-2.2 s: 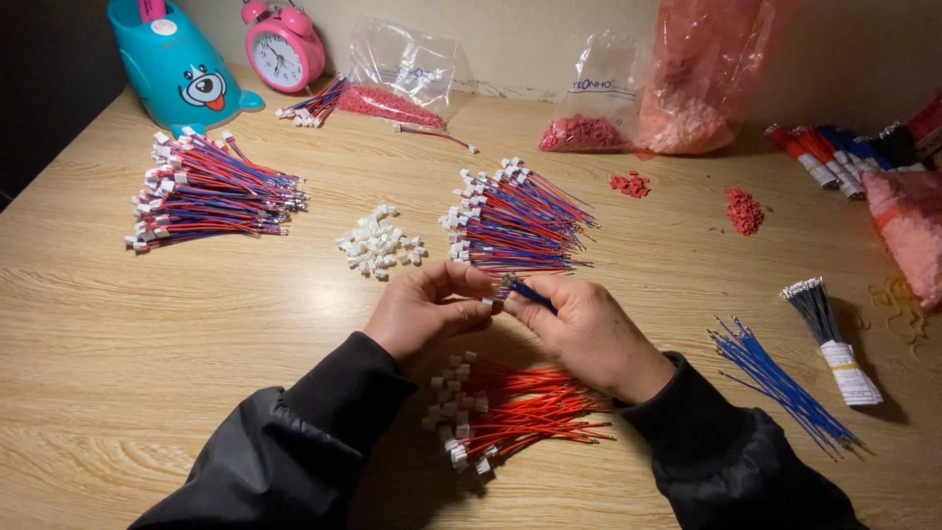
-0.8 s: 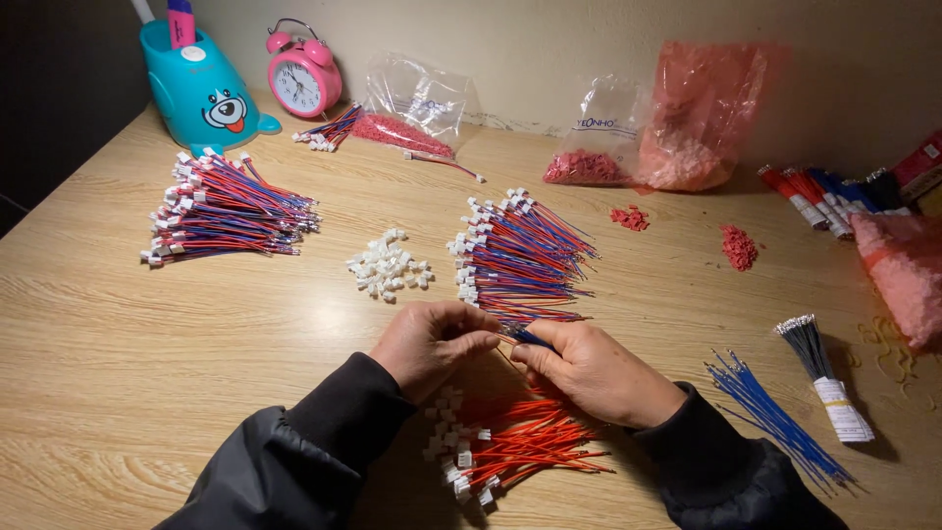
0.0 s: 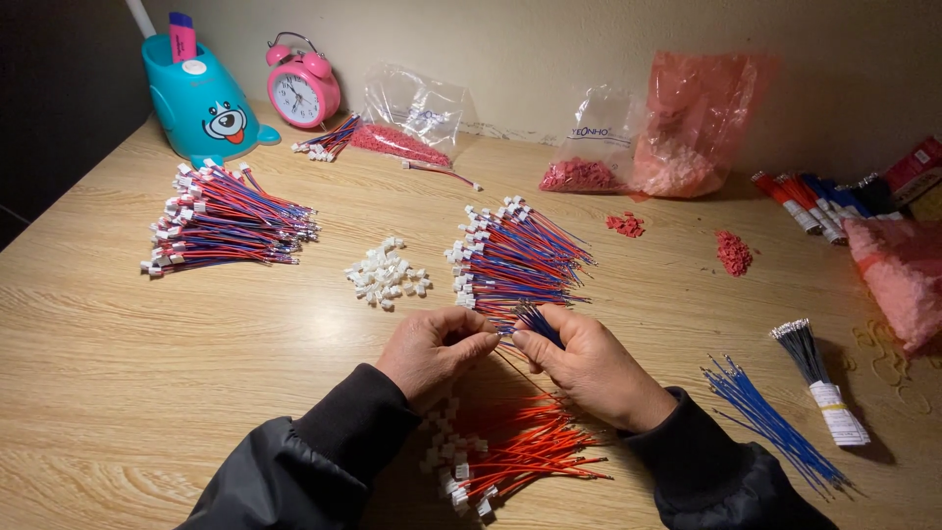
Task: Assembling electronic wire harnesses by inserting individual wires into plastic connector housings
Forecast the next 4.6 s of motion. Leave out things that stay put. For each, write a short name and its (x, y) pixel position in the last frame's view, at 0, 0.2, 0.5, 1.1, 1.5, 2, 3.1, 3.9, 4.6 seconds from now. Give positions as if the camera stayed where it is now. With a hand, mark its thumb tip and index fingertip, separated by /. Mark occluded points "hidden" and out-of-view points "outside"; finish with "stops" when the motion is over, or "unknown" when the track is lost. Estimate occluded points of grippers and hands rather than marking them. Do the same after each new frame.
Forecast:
bunch of blue wires: (540, 325) (544, 329) (545, 325) (539, 328) (542, 326) (541, 328) (532, 331) (526, 338) (528, 343)
white connector with red wire: (518, 371) (521, 370) (521, 368) (512, 349) (513, 348) (512, 346) (507, 345) (497, 341) hidden
left hand: (496, 339)/(495, 334) (496, 338)/(494, 333) (494, 339)/(493, 332) (487, 332)/(493, 317) (484, 321)/(490, 308) (484, 325)/(485, 303) (501, 325)/(494, 305) (474, 322)/(475, 293) (486, 341)/(488, 339)
right hand: (514, 330)/(514, 343) (500, 334)/(500, 329) (507, 323)/(506, 327) (509, 326)/(512, 335) (510, 316)/(509, 334) (504, 322)/(509, 337) (512, 331)/(519, 346) (522, 344)/(513, 358) (507, 357)/(531, 367)

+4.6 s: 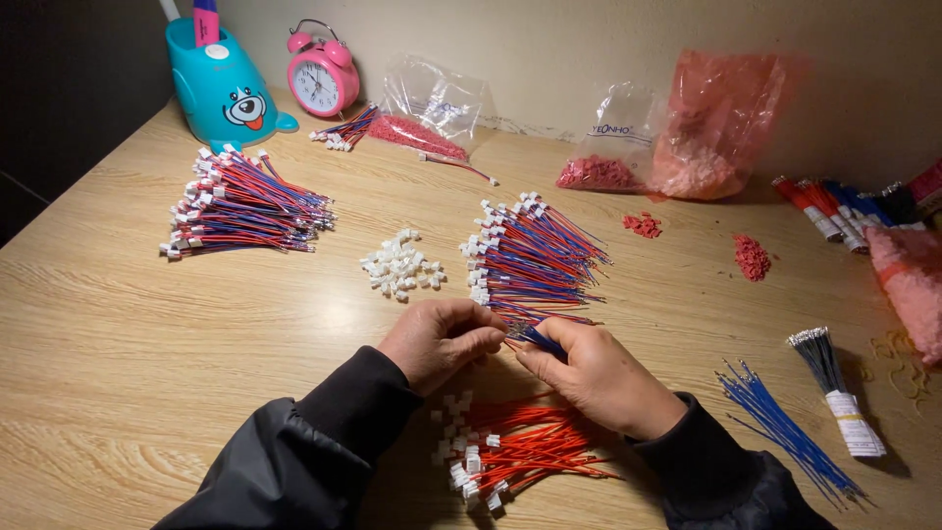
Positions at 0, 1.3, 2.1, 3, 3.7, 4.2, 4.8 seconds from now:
bunch of blue wires: (543, 342) (556, 327) (556, 330) (555, 328) (551, 332) (558, 314) (546, 323)
white connector with red wire: (517, 350) (527, 346) (524, 343) (523, 343) (534, 366) (533, 346) (550, 323)
left hand: (501, 338)/(502, 336) (509, 334)/(506, 325) (510, 326)/(510, 324) (496, 317)/(505, 318) (502, 318)/(506, 321) (498, 311)/(497, 308) (470, 350)/(477, 326)
right hand: (522, 355)/(546, 366) (523, 332)/(521, 331) (517, 325)/(519, 331) (525, 335)/(529, 335) (521, 335)/(527, 338) (544, 313)/(539, 337) (534, 321)/(532, 326)

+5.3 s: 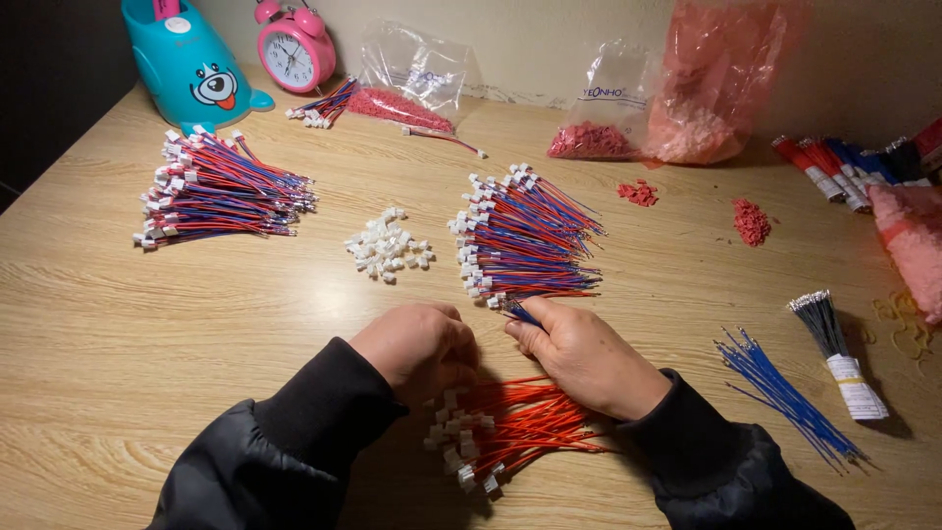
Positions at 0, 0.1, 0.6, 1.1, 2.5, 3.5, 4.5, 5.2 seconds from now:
bunch of blue wires: (524, 314) (530, 310) (543, 307) (539, 308) (540, 306) (542, 304) (539, 303) (619, 233)
white connector with red wire: (508, 383) (515, 376) (509, 320) (510, 322) (514, 317) (511, 317) (506, 321) (537, 305)
left hand: (478, 374)/(478, 363) (475, 365)/(473, 348) (493, 318)/(493, 304) (492, 313)/(494, 288) (493, 315)/(495, 301) (493, 309)/(495, 296) (502, 313)/(503, 298) (488, 297)/(492, 281)
right hand: (515, 321)/(513, 337) (519, 318)/(518, 336) (513, 308)/(515, 321) (518, 320)/(526, 325) (524, 322)/(528, 325) (519, 314)/(530, 321) (515, 318)/(525, 326) (601, 236)/(587, 258)

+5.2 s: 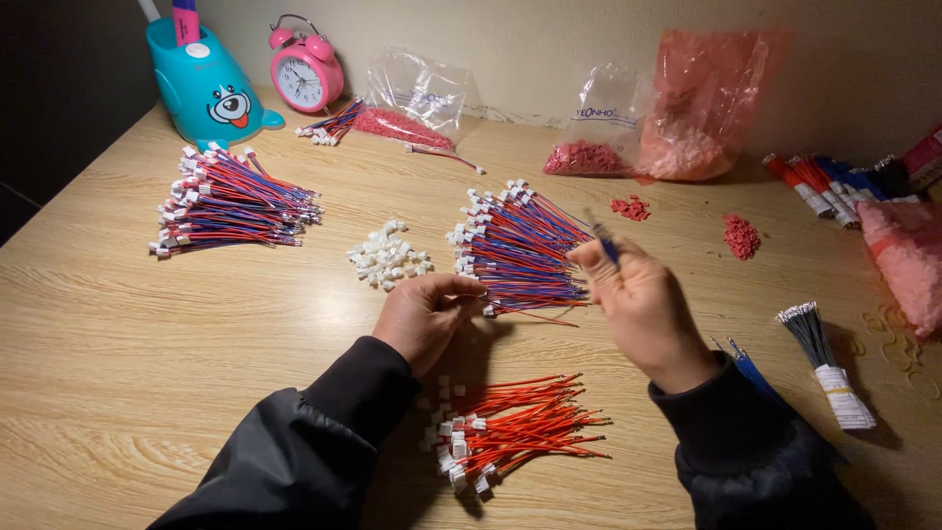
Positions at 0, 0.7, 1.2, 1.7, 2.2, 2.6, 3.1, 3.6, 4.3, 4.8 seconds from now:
bunch of blue wires: (605, 243) (527, 324) (516, 334) (521, 324) (528, 321) (529, 325) (517, 316) (520, 320) (510, 321) (519, 303)
white connector with red wire: hidden hidden (493, 381) (493, 333) (498, 329) (496, 334) (498, 331) (493, 331) (487, 331) (495, 318)
left hand: (483, 305)/(487, 290) (443, 383)/(446, 359) (450, 374)/(452, 366) (481, 327)/(483, 319) (483, 329)/(482, 334) (478, 325)/(483, 326) (477, 325)/(482, 317) (475, 324)/(480, 318) (481, 324)/(484, 316) (468, 305)/(470, 297)
right hand: (589, 246)/(576, 267) (509, 335)/(510, 343) (496, 344)/(496, 355) (496, 333)/(498, 345) (499, 334)/(505, 342) (506, 330)/(517, 346) (505, 327)/(508, 334) (500, 333)/(508, 344) (489, 330)/(499, 338) (495, 302)/(495, 320)

